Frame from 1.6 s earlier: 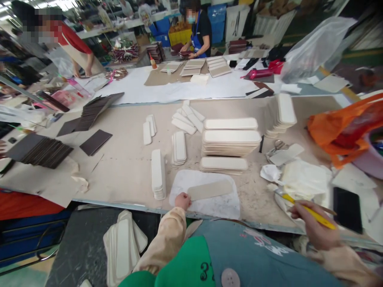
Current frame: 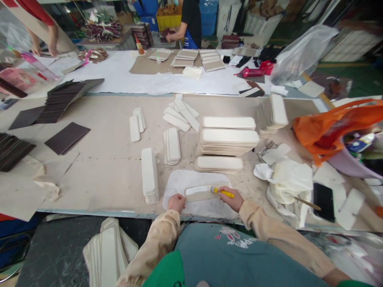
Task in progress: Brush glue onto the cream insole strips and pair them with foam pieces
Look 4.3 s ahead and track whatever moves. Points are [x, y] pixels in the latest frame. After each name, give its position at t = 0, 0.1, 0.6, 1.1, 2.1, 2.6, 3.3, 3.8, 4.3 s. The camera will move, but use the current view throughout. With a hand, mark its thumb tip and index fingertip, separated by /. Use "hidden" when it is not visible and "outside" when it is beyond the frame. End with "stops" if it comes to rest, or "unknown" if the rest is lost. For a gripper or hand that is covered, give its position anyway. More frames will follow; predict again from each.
yellow-handled glue brush: [223, 192] [229, 192] [241, 194] [203, 196] [237, 198] [244, 199] [199, 194] [213, 196] [239, 197]
right hand: [220, 194]/[218, 193] [225, 193]/[224, 193] [237, 194]/[235, 193] [201, 199]/[200, 199] [233, 199]/[232, 199] [241, 200]/[239, 199] [197, 197]/[195, 197] [210, 197]/[208, 198] [235, 197]/[234, 197]

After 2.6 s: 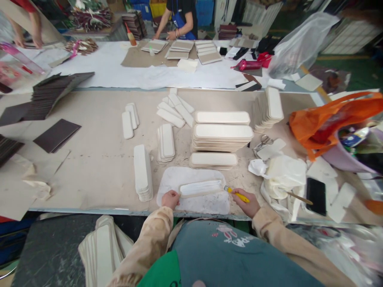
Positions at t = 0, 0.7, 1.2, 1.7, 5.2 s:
yellow-handled glue brush: [238, 195] [192, 191] [206, 192] [233, 193] [302, 210]
left hand: [180, 194]/[178, 198] [180, 195]/[179, 198] [180, 195]/[179, 198] [180, 194]/[179, 198] [98, 193]/[100, 195]
right hand: [234, 196]/[232, 195] [190, 194]/[189, 194] [203, 194]/[202, 194] [229, 194]/[228, 193] [244, 215]/[242, 210]

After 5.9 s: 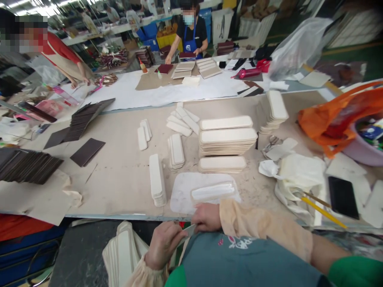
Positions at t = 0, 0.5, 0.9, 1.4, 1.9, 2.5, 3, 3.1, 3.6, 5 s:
cream insole strip: [212, 191] [212, 191] [212, 191] [212, 191] [212, 191] [212, 191] [213, 191] [213, 191] [215, 191] [225, 180]
white foam strip: [189, 230] [206, 217] [213, 192] [213, 191] [212, 192] [212, 192] [212, 191] [212, 191] [214, 191] [221, 177]
left hand: [184, 232]/[181, 237] [188, 221]/[187, 219] [193, 195]/[191, 195] [193, 192]/[191, 192] [192, 197]/[188, 193] [192, 197]/[190, 194] [194, 196]/[190, 194] [194, 196]/[191, 194] [196, 192]/[196, 192] [191, 175]/[188, 171]
right hand: [196, 233]/[191, 228] [225, 209]/[230, 212] [232, 188]/[236, 192] [231, 187]/[235, 191] [230, 187]/[235, 192] [229, 187]/[235, 192] [231, 188]/[235, 187] [231, 188]/[236, 188] [231, 191]/[237, 190] [250, 179]/[249, 176]

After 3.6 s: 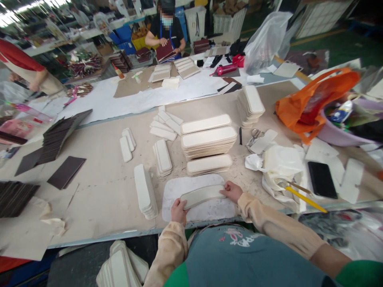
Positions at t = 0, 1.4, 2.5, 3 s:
cream insole strip: [203, 195] [201, 189] [202, 190] [194, 197]
white foam strip: [203, 195] [200, 185] [201, 186] [196, 191]
left hand: [185, 199]/[185, 199] [169, 188]/[166, 184] [168, 193]/[165, 189] [180, 202]/[175, 190]
right hand: [220, 191]/[225, 190] [229, 183]/[229, 178] [227, 181]/[225, 177] [221, 186]/[219, 181]

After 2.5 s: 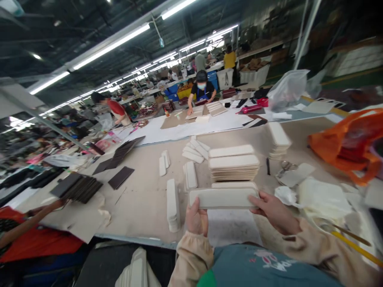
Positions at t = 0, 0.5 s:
left hand: [197, 198]/[194, 195] [206, 206]/[202, 198]

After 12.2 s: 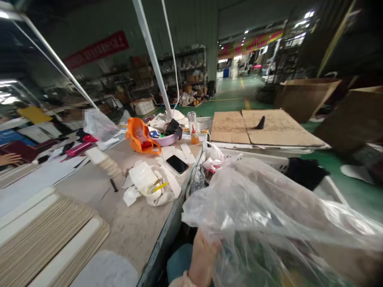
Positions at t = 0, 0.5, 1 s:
large clear plastic bag: [275, 215] [297, 239] [334, 280]
left hand: [222, 239]/[212, 218] outside/[231, 232] unknown

